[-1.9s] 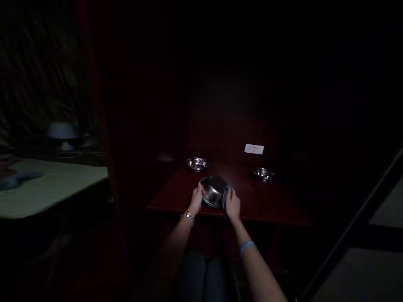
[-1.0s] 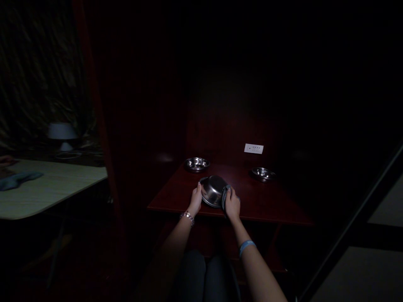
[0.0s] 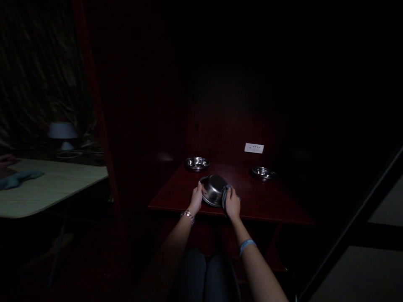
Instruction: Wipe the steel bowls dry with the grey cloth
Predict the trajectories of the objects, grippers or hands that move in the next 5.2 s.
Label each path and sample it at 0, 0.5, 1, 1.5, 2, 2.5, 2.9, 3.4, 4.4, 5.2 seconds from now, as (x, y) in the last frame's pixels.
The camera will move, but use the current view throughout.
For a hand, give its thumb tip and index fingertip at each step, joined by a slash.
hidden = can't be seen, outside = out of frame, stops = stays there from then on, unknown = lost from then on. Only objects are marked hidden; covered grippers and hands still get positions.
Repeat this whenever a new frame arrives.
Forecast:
right hand: (230, 190)/(230, 187) (231, 191)/(230, 187) (230, 191)/(230, 187) (230, 191)/(230, 187) (230, 191)/(230, 187) (230, 191)/(230, 187) (230, 191)/(230, 187) (230, 191)/(230, 187) (230, 193)/(231, 186) (226, 196)/(227, 195)

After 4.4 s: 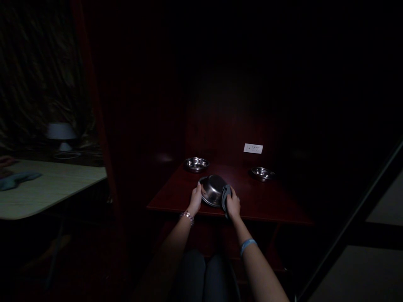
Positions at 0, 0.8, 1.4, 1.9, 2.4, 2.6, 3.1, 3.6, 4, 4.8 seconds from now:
grey cloth: (225, 197) (223, 194) (223, 192) (222, 187) stops
right hand: (229, 193)/(230, 187) (225, 196)/(227, 195) (227, 193)/(228, 188) (224, 191)/(224, 183) stops

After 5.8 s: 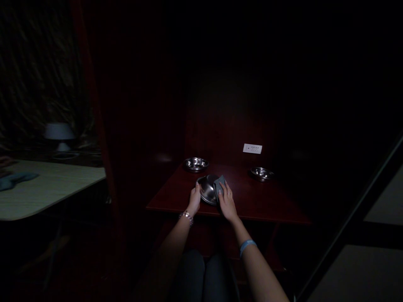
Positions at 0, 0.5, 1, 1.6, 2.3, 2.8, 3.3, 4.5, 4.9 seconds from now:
grey cloth: (219, 186) (218, 186) (218, 187) (218, 186) (215, 188) (212, 189) (210, 188) (206, 182) (207, 181)
right hand: (220, 192)/(220, 184) (220, 193)/(220, 183) (220, 193)/(220, 183) (220, 194)/(220, 184) (213, 199)/(214, 185) (211, 202)/(207, 190) (210, 204)/(203, 192) (203, 191)/(201, 183) (203, 187)/(202, 180)

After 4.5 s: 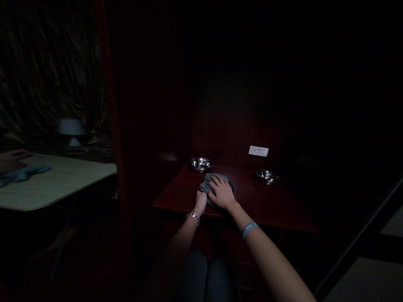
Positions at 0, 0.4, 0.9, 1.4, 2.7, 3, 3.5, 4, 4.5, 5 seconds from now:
grey cloth: (212, 183) (212, 181) (214, 180) (220, 178) (230, 192) (229, 192) (230, 194) (226, 195) (216, 189) (212, 185)
right hand: (209, 191)/(206, 184) (209, 188)/(208, 181) (213, 182)/(213, 176) (222, 179)/(222, 174) (232, 194)/(235, 185) (230, 196)/(234, 187) (226, 203)/(235, 191) (218, 206)/(225, 192) (213, 206)/(209, 191) (212, 198)/(207, 187)

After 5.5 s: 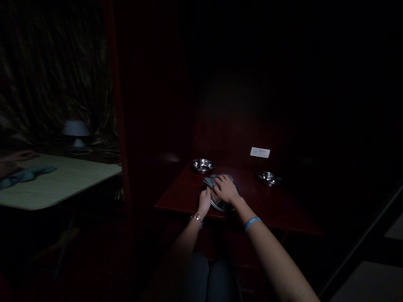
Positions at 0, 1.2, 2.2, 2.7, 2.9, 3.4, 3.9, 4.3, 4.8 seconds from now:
grey cloth: (215, 181) (234, 189) (235, 193) (231, 193) (230, 192) (229, 192) (228, 190) (224, 188) (223, 188)
right hand: (214, 185)/(212, 180) (238, 187)/(235, 181) (239, 191)/(235, 189) (235, 191)/(233, 187) (233, 191)/(234, 185) (230, 191)/(234, 184) (225, 196)/(231, 184) (222, 198)/(225, 185) (221, 199)/(224, 185)

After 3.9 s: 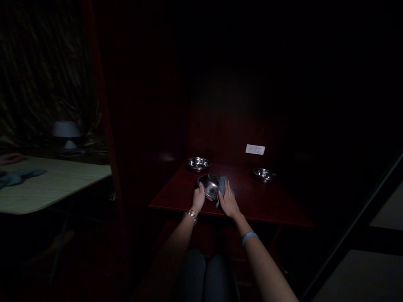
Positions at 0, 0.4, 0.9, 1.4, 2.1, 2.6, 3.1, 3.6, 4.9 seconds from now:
grey cloth: (222, 187) (219, 185) (217, 185) (217, 186) (211, 184) (208, 182) (212, 180) (221, 184) (209, 183)
left hand: (202, 182)/(211, 194) (202, 181)/(211, 195) (204, 181)/(212, 188) (203, 182)/(210, 187) stops
right hand: (220, 193)/(225, 181) (217, 195)/(219, 182) (216, 196)/(218, 183) (214, 198)/(216, 184) (208, 196)/(211, 182) (207, 194)/(208, 178) (214, 182)/(212, 175) (223, 184)/(222, 177) (210, 188)/(209, 177)

